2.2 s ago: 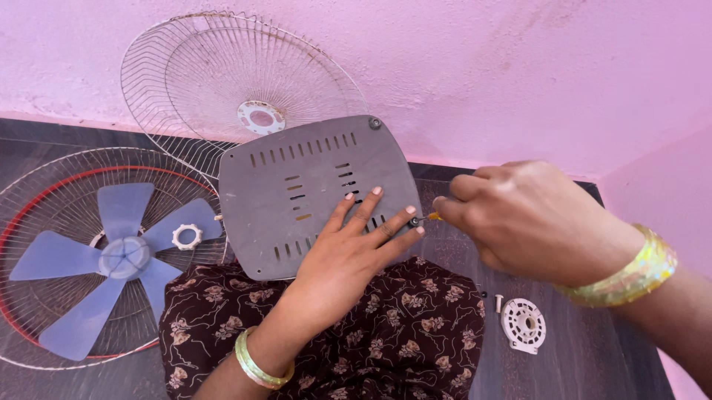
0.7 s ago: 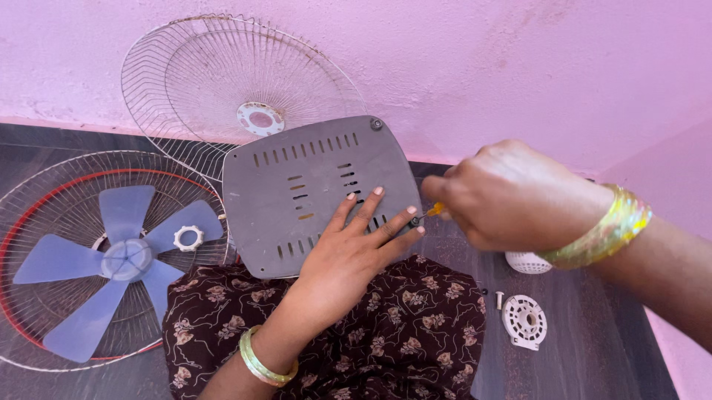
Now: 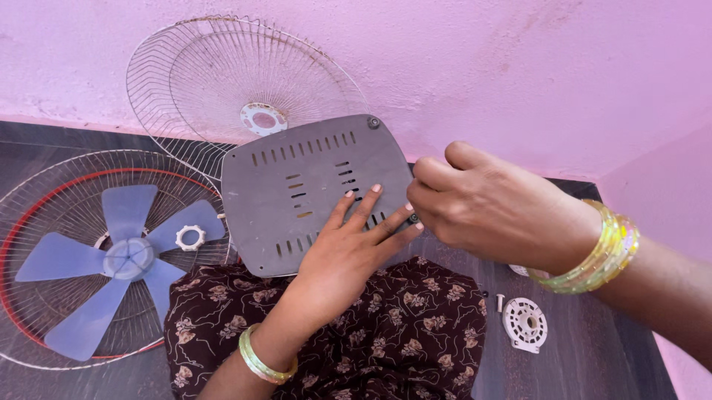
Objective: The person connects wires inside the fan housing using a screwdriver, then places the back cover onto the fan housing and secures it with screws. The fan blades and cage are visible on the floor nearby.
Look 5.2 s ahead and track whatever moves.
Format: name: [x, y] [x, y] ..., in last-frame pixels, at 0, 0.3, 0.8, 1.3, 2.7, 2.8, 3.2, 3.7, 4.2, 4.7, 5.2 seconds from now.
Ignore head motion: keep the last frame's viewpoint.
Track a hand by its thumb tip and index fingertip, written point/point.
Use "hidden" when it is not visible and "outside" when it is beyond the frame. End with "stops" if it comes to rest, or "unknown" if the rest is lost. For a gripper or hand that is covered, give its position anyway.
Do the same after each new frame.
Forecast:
fan housing with gray slotted cover: [319, 196] [313, 195] [322, 197] [320, 195] [334, 200] [331, 200] [327, 197] [330, 197] [327, 196] [309, 190] [310, 190]
yellow-handled screwdriver: [434, 204] [432, 201] hidden hidden [452, 213] [449, 214] [443, 216] [436, 218] [450, 206] [436, 196] [431, 198]
left hand: [369, 250]/[417, 225] [356, 249]/[410, 221] [369, 253]/[417, 229] [361, 255]/[415, 227] [382, 258]/[426, 239] [379, 256]/[425, 237] [368, 254]/[422, 230] [369, 252]/[423, 230] [374, 250]/[421, 226] [354, 246]/[407, 210] [352, 243]/[408, 212]
right hand: [443, 213]/[448, 194] [456, 194]/[456, 183] [443, 216]/[438, 208] [460, 192]/[441, 197] [469, 206]/[458, 200] [484, 205]/[453, 200] [455, 220]/[449, 209] [479, 204]/[441, 202] [466, 202]/[447, 194] [460, 193]/[442, 185] [458, 199]/[440, 189]

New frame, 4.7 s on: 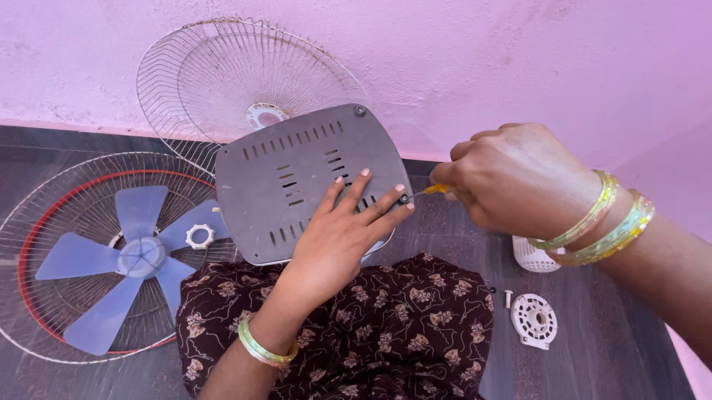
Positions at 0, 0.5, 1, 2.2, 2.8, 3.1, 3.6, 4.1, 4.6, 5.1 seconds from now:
yellow-handled screwdriver: [437, 189] [432, 191] hidden [424, 181] [413, 178] [415, 179] [417, 181] [420, 183] [426, 187] [433, 189]
right hand: [461, 185]/[443, 178] [459, 191]/[441, 181] [434, 190]/[452, 188] [447, 181]/[447, 169] [455, 182]/[420, 170] [433, 179]/[425, 179] [432, 185]/[414, 180] [464, 180]/[424, 170] [459, 180]/[426, 170] [470, 185]/[435, 177]

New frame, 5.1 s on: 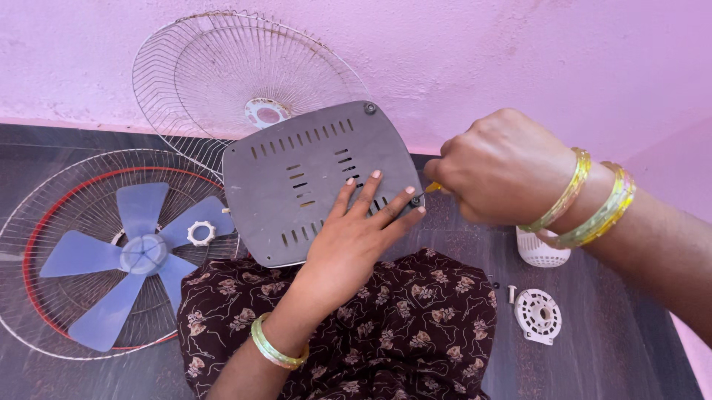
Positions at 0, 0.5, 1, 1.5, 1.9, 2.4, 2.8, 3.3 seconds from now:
fan housing with gray slotted cover: [323, 184] [321, 184] [302, 179] [320, 182] [326, 182] [324, 172] [340, 170] [340, 164]
yellow-handled screwdriver: [434, 187] [440, 180] [439, 147] [419, 154] [425, 163] [424, 163] [439, 162] [450, 163]
left hand: [367, 237]/[418, 210] [372, 235]/[418, 206] [352, 225]/[402, 189] [373, 242]/[408, 206] [393, 227]/[395, 204] [300, 192]/[268, 144] [271, 187]/[208, 142] [276, 182]/[244, 137]
right hand: [471, 182]/[436, 174] [453, 172]/[450, 167] [446, 153]/[437, 144] [412, 162]/[411, 181] [411, 172]/[412, 183] [408, 174]/[414, 181] [421, 172]/[426, 179] [444, 169]/[439, 183]

